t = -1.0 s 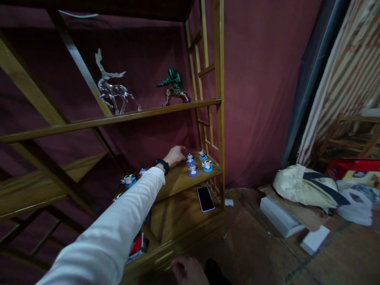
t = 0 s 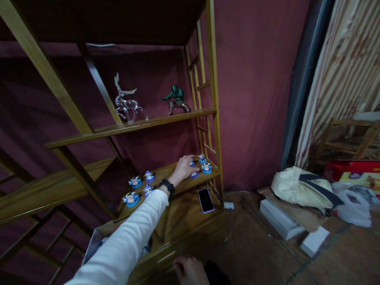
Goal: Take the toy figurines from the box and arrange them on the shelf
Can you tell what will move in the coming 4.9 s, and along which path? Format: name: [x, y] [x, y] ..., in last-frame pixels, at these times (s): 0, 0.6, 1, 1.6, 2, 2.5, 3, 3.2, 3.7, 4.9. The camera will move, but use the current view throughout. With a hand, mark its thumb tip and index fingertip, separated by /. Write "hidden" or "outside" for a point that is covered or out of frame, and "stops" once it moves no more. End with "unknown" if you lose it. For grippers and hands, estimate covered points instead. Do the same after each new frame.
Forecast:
left hand: [200, 170]/[196, 158] [210, 175]/[208, 167] unknown
right hand: [181, 267]/[173, 267] [182, 265]/[174, 262] [183, 264]/[174, 263] [182, 263]/[174, 264] [181, 266]/[173, 265] [180, 267]/[171, 266] [182, 270]/[173, 269] [183, 275]/[170, 283] outside [107, 245]/[109, 242]

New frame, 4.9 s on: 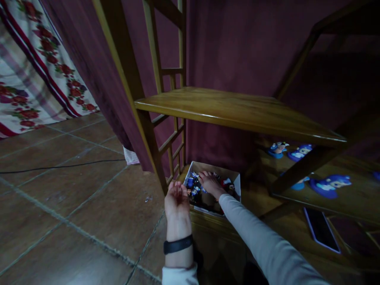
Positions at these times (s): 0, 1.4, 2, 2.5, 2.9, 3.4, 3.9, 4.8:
round purple figurine base: hidden [208, 184] [208, 184] [205, 180] [197, 183] [180, 181] [191, 180] [234, 204]
purple and white duck figurine: hidden hidden hidden hidden hidden [197, 177] [207, 180] [244, 205]
left hand: [179, 188]/[173, 183] [177, 186]/[173, 180] [180, 186]/[175, 180] [182, 184]/[178, 179] [195, 179]/[196, 176] [181, 181]/[179, 177] [189, 180]/[189, 177] [232, 201]/[233, 199]
right hand: [201, 179]/[200, 177] [223, 185]/[217, 181] [212, 180]/[209, 178] [207, 180]/[206, 178] [199, 177]/[198, 176] [201, 179]/[196, 175] [208, 189]/[208, 183] [244, 208]/[242, 199]

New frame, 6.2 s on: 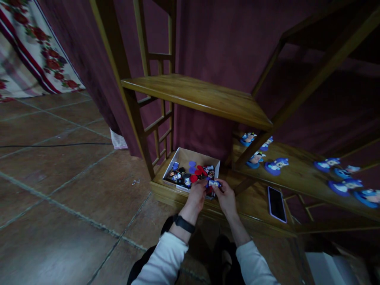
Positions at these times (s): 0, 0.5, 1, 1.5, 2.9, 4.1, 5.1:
round purple figurine base: [208, 184] [207, 185] [209, 182] [208, 183] [206, 184] [221, 228] [228, 258]
purple and white duck figurine: [215, 184] [213, 185] [215, 183] [215, 184] [210, 186] [224, 220] [229, 247]
left hand: [209, 180]/[210, 180] [208, 180]/[208, 181] [209, 179]/[208, 179] [208, 179]/[208, 180] [206, 184]/[207, 185] [226, 233]/[221, 219] [234, 266]/[226, 247]
right hand: [214, 186]/[214, 180] [213, 188]/[211, 182] [214, 186]/[214, 180] [214, 187]/[214, 181] [212, 189]/[208, 183] [224, 228]/[220, 220] [239, 266]/[232, 248]

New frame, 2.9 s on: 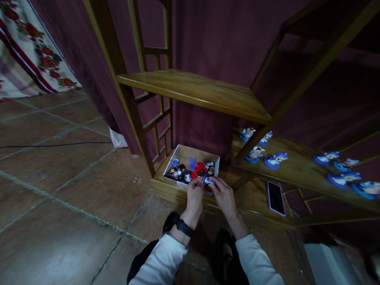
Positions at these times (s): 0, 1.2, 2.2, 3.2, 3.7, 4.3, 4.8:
round purple figurine base: [206, 180] [221, 222] [228, 249] [226, 250] [228, 252] [230, 256] [225, 251]
purple and white duck figurine: [210, 181] [224, 214] [229, 239] [228, 240] [229, 247] [230, 248] [226, 242]
left hand: [206, 179]/[207, 180] [226, 226]/[221, 213] [234, 257]/[226, 239] [231, 255]/[223, 239] [230, 257]/[222, 239] [229, 254]/[224, 239] [226, 246]/[222, 234]
right hand: [212, 185]/[208, 179] [224, 222]/[220, 214] [239, 257]/[232, 240] [236, 253]/[234, 241] [237, 255]/[234, 236] [236, 252]/[231, 236] [234, 252]/[230, 234]

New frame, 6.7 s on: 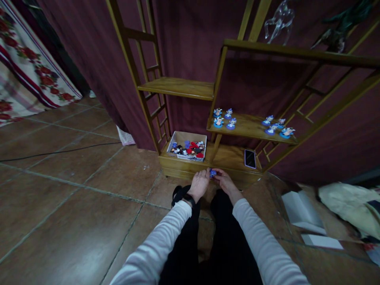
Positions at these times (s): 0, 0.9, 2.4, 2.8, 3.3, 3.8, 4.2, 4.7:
left hand: [210, 178]/[211, 170] [208, 178]/[213, 169] [211, 176]/[210, 172] [209, 175]/[208, 172] [210, 175]/[209, 172] [210, 172]/[209, 171] stops

